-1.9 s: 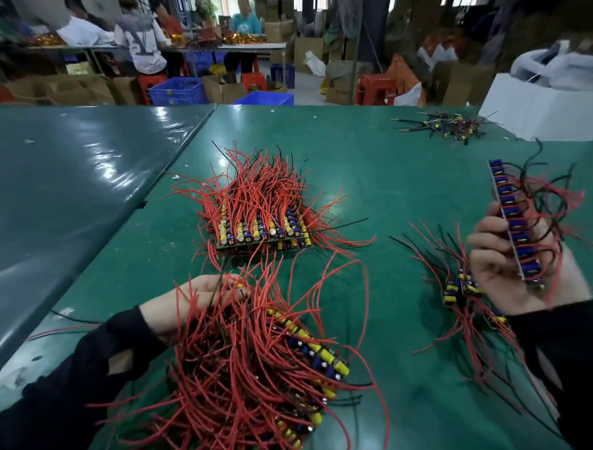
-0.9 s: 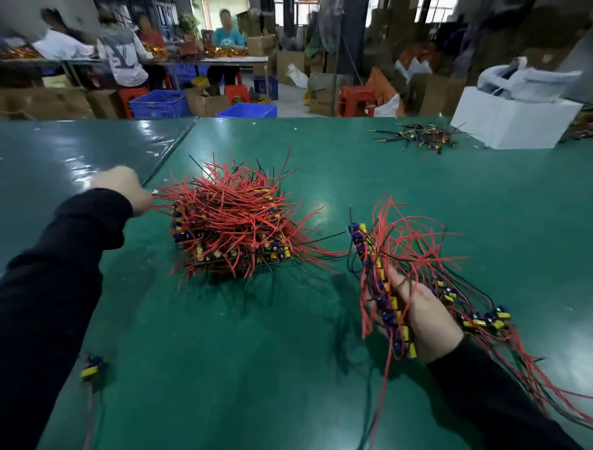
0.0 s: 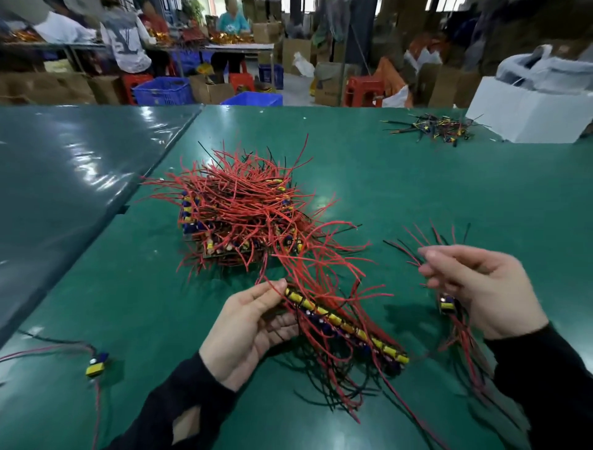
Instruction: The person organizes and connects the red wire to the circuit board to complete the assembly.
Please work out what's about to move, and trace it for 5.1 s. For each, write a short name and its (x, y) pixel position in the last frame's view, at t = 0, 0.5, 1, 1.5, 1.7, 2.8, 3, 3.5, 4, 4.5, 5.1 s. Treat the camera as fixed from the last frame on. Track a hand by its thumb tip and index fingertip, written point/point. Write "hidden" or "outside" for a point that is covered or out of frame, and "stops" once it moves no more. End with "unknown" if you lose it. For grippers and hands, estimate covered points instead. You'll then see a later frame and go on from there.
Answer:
strip of wired circuit boards: (347, 329) (342, 311) (342, 316) (350, 332) (348, 332) (355, 378) (354, 378) (358, 375) (363, 369) (332, 359) (306, 365)
small circuit module with red and black wires: (293, 297) (282, 289) (291, 289) (299, 304) (298, 303) (300, 354) (298, 352) (297, 333) (247, 286) (129, 232) (287, 311)
left hand: (289, 289)/(298, 289) (278, 279)/(283, 281) (287, 284)/(297, 288) (295, 297)/(305, 304) (296, 292)/(303, 299) (323, 327)/(295, 375) (318, 317)/(309, 380) (304, 318)/(294, 375) (259, 259)/(256, 299) (115, 218)/(145, 224) (310, 331)/(297, 330)
right hand: (430, 261)/(420, 255) (406, 263)/(401, 267) (308, 307)/(311, 306) (308, 312)/(300, 299) (309, 305)/(305, 301) (314, 353)/(297, 321) (308, 345)/(308, 349) (307, 335)/(318, 370) (325, 272)/(315, 292) (335, 310)/(326, 312) (429, 268)/(439, 220)

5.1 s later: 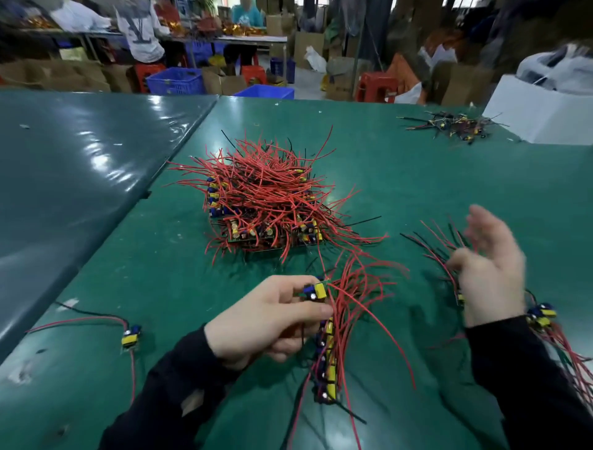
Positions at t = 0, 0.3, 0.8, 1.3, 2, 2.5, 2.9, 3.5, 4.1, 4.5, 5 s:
small circuit module with red and black wires: (315, 291) (320, 293) (344, 294) (351, 298) (343, 292) (344, 297) (341, 306) (334, 316) (339, 333) (345, 346) (345, 369)
left hand: (337, 312)/(325, 309) (332, 314)/(326, 311) (329, 288)/(336, 283) (335, 281)/(337, 256) (326, 270)/(313, 260) (334, 286)/(342, 275) (339, 290)/(344, 278) (318, 278)/(325, 273) (307, 274)/(316, 269) (295, 264)/(300, 258) (328, 274)/(330, 271)
right hand: (449, 259)/(462, 213) (330, 328)/(342, 332) (376, 304)/(397, 325) (338, 318)/(334, 309) (336, 296)/(322, 285) (323, 317)/(334, 291) (319, 322)/(334, 311) (316, 332)/(329, 322) (324, 352)/(339, 335) (335, 367)/(347, 347) (315, 308)/(314, 324)

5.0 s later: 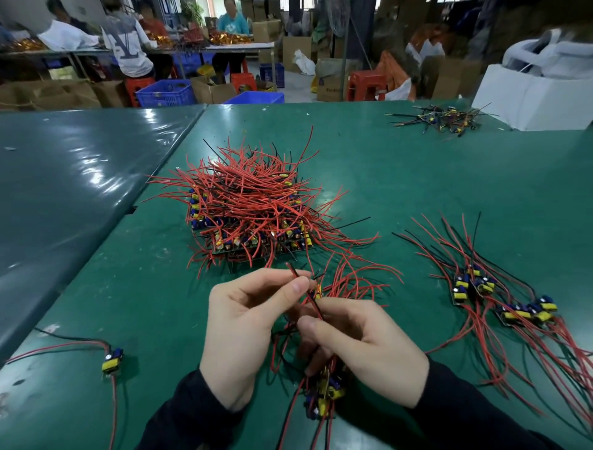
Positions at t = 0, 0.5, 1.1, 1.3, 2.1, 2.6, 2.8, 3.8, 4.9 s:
small circuit module with red and black wires: (332, 386) (351, 385) (332, 372) (314, 338) (318, 329) (326, 325) (329, 327) (324, 348) (339, 288)
left hand: (308, 286)/(312, 282) (285, 277)/(300, 279) (269, 268)/(269, 260) (224, 242)/(234, 240) (319, 302)/(319, 307) (299, 281)/(312, 288) (300, 285)/(307, 297) (248, 251)/(254, 247) (333, 308)/(342, 315)
right hand: (299, 322)/(300, 337) (309, 313)/(337, 344) (295, 344)/(292, 335) (298, 358)/(299, 335) (302, 338)/(299, 333) (311, 328)/(313, 332) (313, 328)/(319, 336) (300, 358)/(306, 374) (347, 290)/(326, 277)

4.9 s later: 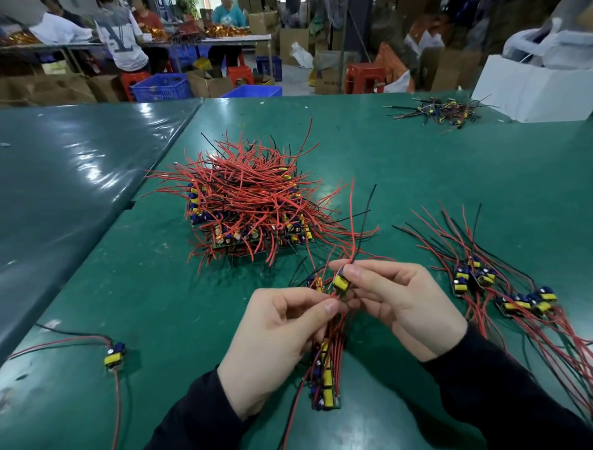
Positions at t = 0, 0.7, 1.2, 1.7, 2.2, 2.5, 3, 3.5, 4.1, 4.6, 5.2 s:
small circuit module with red and black wires: (341, 281) (348, 270) (356, 255) (401, 219) (403, 223) (408, 218) (404, 220) (397, 223) (364, 236) (304, 299) (316, 308)
left hand: (335, 301)/(345, 308) (320, 294)/(326, 320) (338, 303)/(342, 325) (355, 323)/(368, 337) (338, 317)/(348, 328) (349, 329)/(356, 335) (354, 331)/(376, 332) (355, 344)/(375, 359) (370, 329)/(367, 343) (275, 254)/(297, 264) (277, 259)/(298, 267)
right hand: (349, 283)/(328, 270) (325, 310)/(324, 251) (346, 279)/(333, 290) (387, 243)/(370, 248) (380, 244)/(365, 248) (392, 237)/(378, 243) (392, 238)/(378, 245) (383, 248)/(364, 250) (361, 261)/(346, 271) (314, 329)/(310, 355) (342, 356)/(321, 360)

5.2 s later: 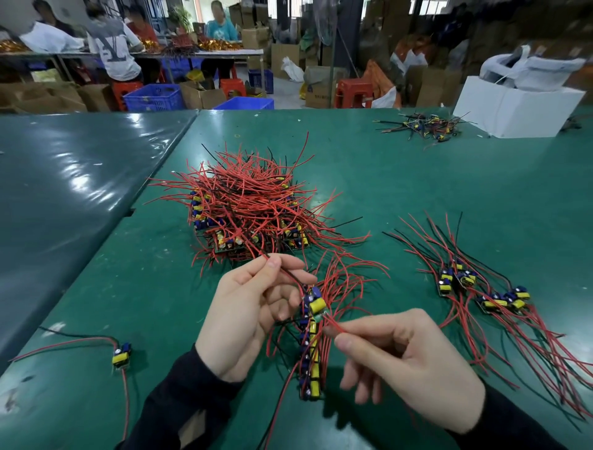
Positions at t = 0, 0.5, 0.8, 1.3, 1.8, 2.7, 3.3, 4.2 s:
strip of wired circuit boards: (311, 344) (311, 344) (311, 344) (311, 344) (314, 340) (359, 353) (360, 286) (351, 306)
small circuit module with red and black wires: (316, 302) (309, 308) (445, 228) (466, 267) stops
left hand: (280, 259)/(299, 266) (227, 235)/(255, 237) (248, 241)/(259, 228) (315, 294)/(296, 282) (305, 302)/(299, 288) (319, 282)/(323, 308) (297, 278)/(317, 266) (314, 298)/(322, 309)
right hand: (341, 343)/(322, 350) (383, 376)/(358, 371) (519, 286)/(485, 278) (488, 264)/(488, 277) (312, 319)/(325, 324) (311, 312)/(299, 310) (342, 290)/(352, 295) (326, 311)/(318, 290)

